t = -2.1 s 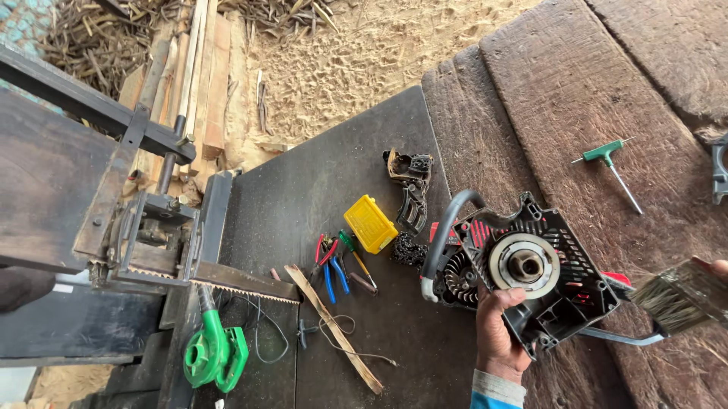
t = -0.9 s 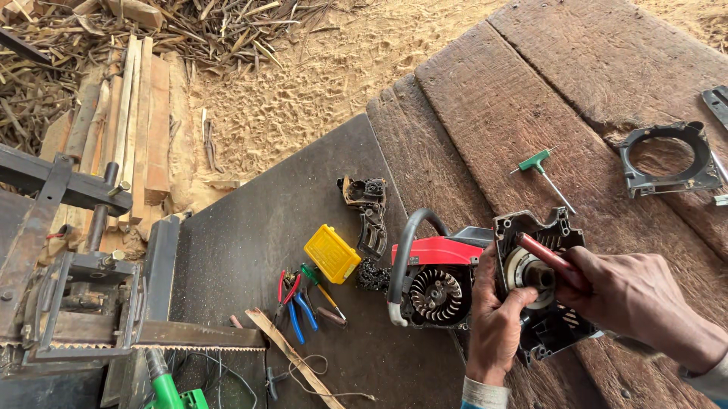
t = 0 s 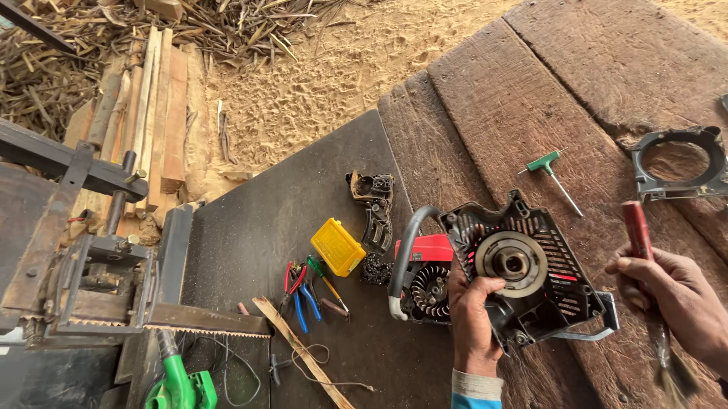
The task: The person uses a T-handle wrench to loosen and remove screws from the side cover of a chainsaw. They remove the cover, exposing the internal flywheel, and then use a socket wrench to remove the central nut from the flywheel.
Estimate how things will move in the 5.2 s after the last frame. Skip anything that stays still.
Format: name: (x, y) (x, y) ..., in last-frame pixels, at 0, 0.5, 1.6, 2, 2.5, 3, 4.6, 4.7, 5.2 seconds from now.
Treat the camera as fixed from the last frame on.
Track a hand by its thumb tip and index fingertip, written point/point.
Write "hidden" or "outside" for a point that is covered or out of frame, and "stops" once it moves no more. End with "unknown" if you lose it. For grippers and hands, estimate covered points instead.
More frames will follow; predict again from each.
black recoil starter cover with white pulley: (520, 270) (519, 261) (537, 266) (550, 256) (564, 234) (589, 221) (535, 278) (507, 298) (380, 334)
paintbrush with red handle: (651, 290) (610, 299) (611, 296) (712, 287) (693, 224) (624, 168) (659, 262) (662, 269) (662, 269)
metal socket wrench with screwdriver tip: outside outside outside outside outside outside outside (671, 242) (540, 288)
red and black chainsaw body: (435, 279) (435, 279) (435, 279) (435, 279) (435, 279) (435, 279) (435, 279) (435, 279) (470, 277)
left hand: (495, 284)/(479, 242) (508, 272)/(487, 231) (526, 277)/(522, 231) (483, 245)/(511, 231) (504, 215)/(542, 206) (543, 197)/(580, 197) (489, 262)/(523, 258) (461, 290)/(497, 281) (340, 344)/(378, 306)
right hand: (624, 259)/(611, 270) (578, 276)/(587, 291) (578, 268)/(585, 289) (683, 240)/(679, 223) (707, 210)/(716, 206) (615, 161)/(620, 142) (665, 288)/(688, 273) (627, 311)/(648, 294) (539, 342)/(538, 306)

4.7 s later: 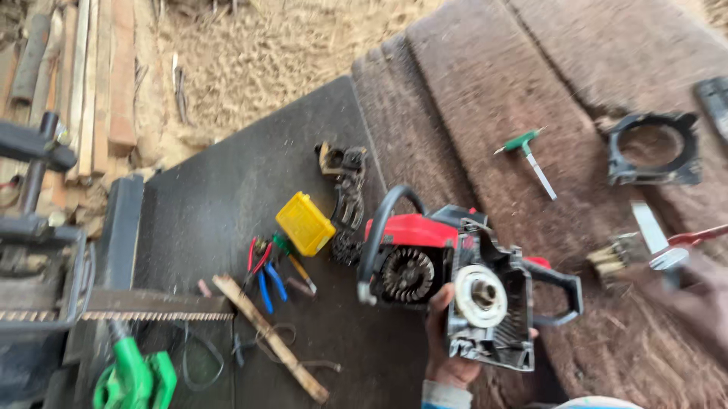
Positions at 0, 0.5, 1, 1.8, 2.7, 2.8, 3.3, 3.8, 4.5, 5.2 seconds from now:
black recoil starter cover with white pulley: (489, 300) (354, 334) (349, 230) (371, 362) (409, 341) (412, 334) (427, 311) (414, 307) (415, 305) (415, 288)
metal socket wrench with screwdriver tip: (656, 240) (520, 283) (490, 189) (521, 347) (487, 351) (488, 348) (486, 340) (483, 338) (484, 339) (479, 320)
red and black chainsaw body: (425, 261) (447, 271) (418, 197) (391, 190) stops
left hand: (441, 291)/(479, 281) (311, 344)/(353, 304) (316, 234)/(344, 219) (349, 331)/(384, 336) (388, 312)/(421, 329) (387, 313)/(417, 324) (407, 310)/(401, 301) (403, 304)/(392, 292) (403, 298)/(394, 274) (408, 290)/(398, 273)
right hand: (606, 309)/(629, 292) (516, 337)/(518, 301) (482, 237)/(492, 220) (520, 363)/(533, 352) (482, 357)/(487, 351) (484, 358)/(488, 349) (483, 345)/(487, 331) (482, 347)/(485, 333) (483, 348)/(488, 340) (479, 328)/(482, 317)

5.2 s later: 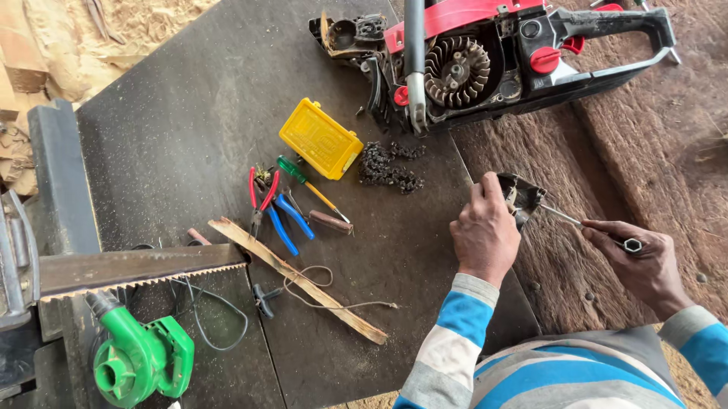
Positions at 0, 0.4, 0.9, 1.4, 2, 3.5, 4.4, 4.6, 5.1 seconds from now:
metal socket wrench with screwdriver tip: (585, 226) (584, 226) (577, 230) (593, 227) (593, 226) (594, 229) (577, 237) (575, 235) (569, 235)
right hand: (591, 235)/(589, 222) (590, 235)/(587, 229) (582, 232)/(579, 227) (598, 227)/(593, 223) (598, 225)/(591, 221) (595, 228)/(588, 229) (581, 246)/(579, 238) (580, 247)/(578, 241) (575, 247)/(572, 239)

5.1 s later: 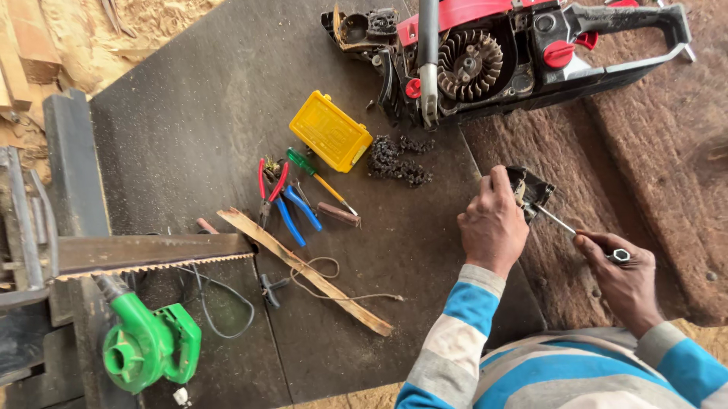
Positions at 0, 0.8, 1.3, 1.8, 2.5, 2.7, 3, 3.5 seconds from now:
metal socket wrench with screwdriver tip: (577, 233) (574, 239) (579, 238) (577, 235) (582, 218) stops
right hand: (583, 244)/(580, 237) (577, 245)/(574, 237) (582, 247)/(578, 240) (586, 244)/(586, 234) (587, 230)/(591, 219) (587, 232)/(591, 222) (593, 234)/(595, 225) (588, 232)/(591, 222)

